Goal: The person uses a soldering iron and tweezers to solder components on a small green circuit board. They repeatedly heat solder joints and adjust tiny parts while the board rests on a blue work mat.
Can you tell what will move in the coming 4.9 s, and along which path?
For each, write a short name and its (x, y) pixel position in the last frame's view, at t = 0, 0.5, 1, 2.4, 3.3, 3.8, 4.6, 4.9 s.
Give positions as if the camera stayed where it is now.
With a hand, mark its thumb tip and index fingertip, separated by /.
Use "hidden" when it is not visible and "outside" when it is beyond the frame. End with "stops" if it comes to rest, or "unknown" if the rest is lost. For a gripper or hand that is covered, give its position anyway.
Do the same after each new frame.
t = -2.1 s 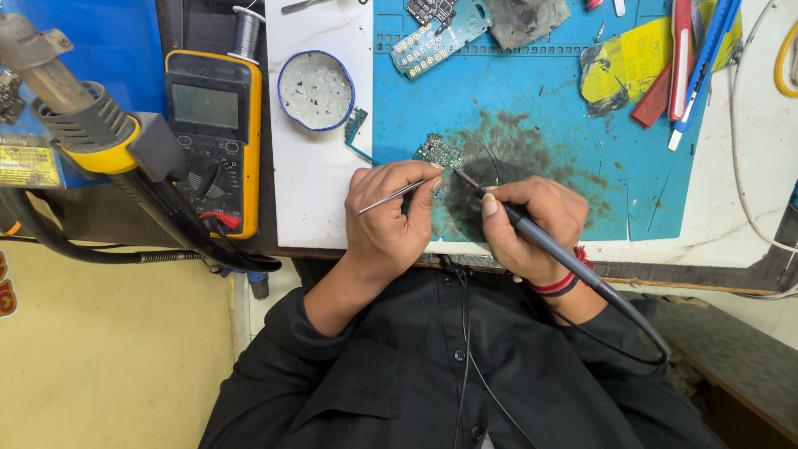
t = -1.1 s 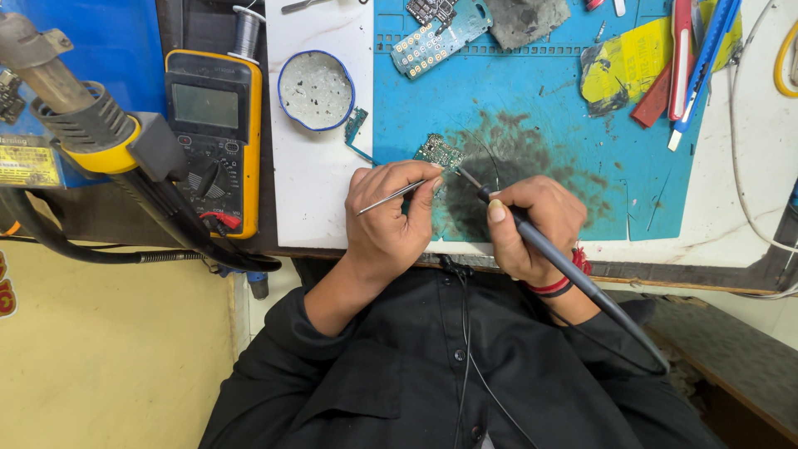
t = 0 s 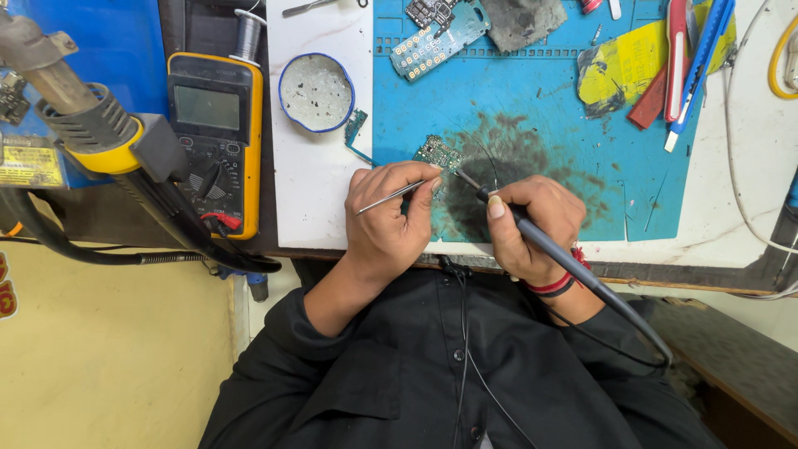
metal tweezers: (397, 193) (397, 192) (394, 185) (390, 166) (391, 167) stops
left hand: (436, 181)/(431, 173) (435, 181)/(433, 174) (434, 181)/(432, 174) (433, 162)/(431, 156) (434, 165)/(432, 161) stops

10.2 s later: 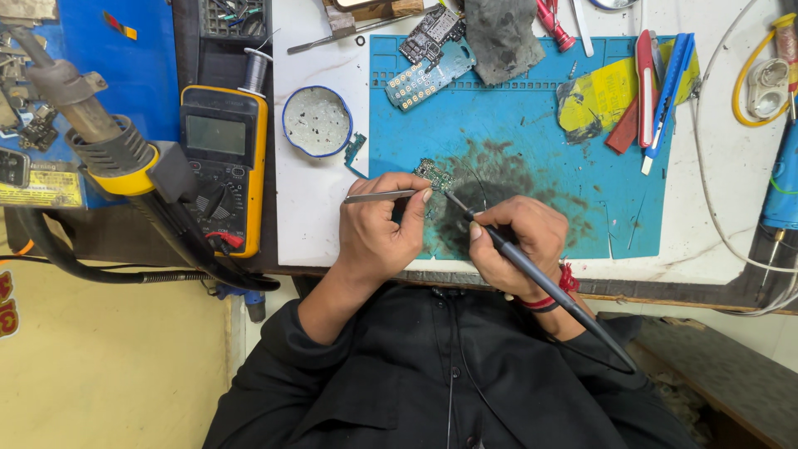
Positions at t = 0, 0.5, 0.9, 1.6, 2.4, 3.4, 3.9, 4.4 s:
grey-handled soldering iron: (515, 257) (515, 256) (513, 254) (514, 254) (527, 244) (521, 249) stops
right hand: (477, 226)/(485, 220) (477, 226)/(484, 219) (476, 224)/(484, 219) (477, 223)/(484, 219) (483, 216)/(494, 206) (471, 216)/(482, 215) stops

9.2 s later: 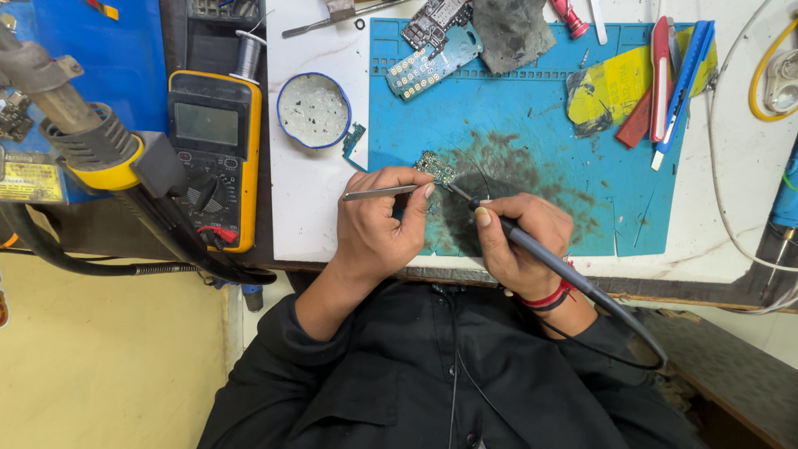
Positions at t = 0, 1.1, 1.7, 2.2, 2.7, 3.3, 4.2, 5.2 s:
grey-handled soldering iron: (527, 242) (529, 242) (527, 243) (527, 243) (465, 233) (478, 228) (499, 238) (472, 229)
metal tweezers: (388, 191) (388, 191) (388, 190) (388, 190) (345, 203) (358, 198) (379, 195) (353, 201)
small green circuit board with a long thin arm: (434, 170) (434, 170) (434, 170) (434, 170) (418, 184) (435, 186) (436, 176) (429, 188)
left hand: (428, 187)/(424, 181) (429, 187)/(425, 181) (429, 187)/(425, 179) (428, 185)/(424, 180) (391, 187)/(382, 176) (406, 189)/(397, 177) (420, 187)/(416, 181) (400, 186)/(393, 177)
right hand: (480, 206)/(490, 209) (481, 204)/(491, 208) (479, 206)/(489, 208) (481, 207)/(490, 209) (450, 213)/(440, 186) (446, 218)/(466, 175) (461, 209)/(471, 202) (438, 213)/(450, 174)

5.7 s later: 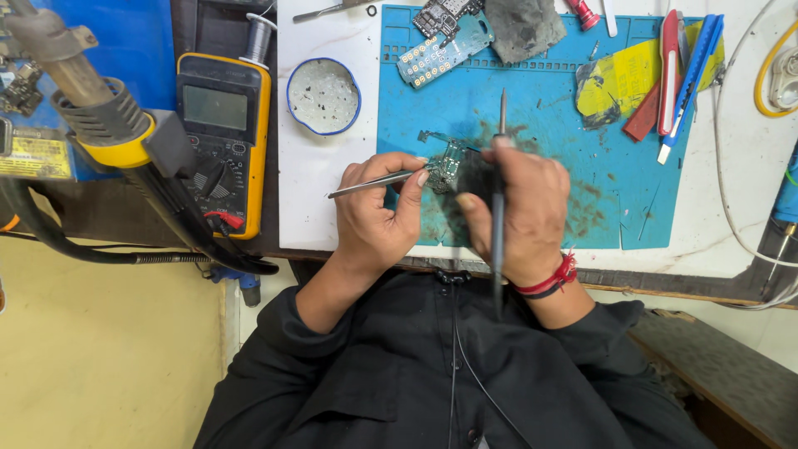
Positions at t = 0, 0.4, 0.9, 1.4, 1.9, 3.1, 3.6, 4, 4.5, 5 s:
grey-handled soldering iron: (499, 200) (522, 223) (516, 222) (514, 221) (516, 221) (514, 223) (502, 210) (520, 226) (513, 228) (513, 228)
right hand: (463, 192)/(495, 146) (484, 190)/(495, 188) (478, 194)/(491, 189) (478, 194)/(488, 189) (477, 193)/(487, 188) (477, 193)/(487, 187) (474, 173)/(490, 149) (484, 190)/(497, 181) (477, 199)/(487, 194) (479, 200)/(488, 193)

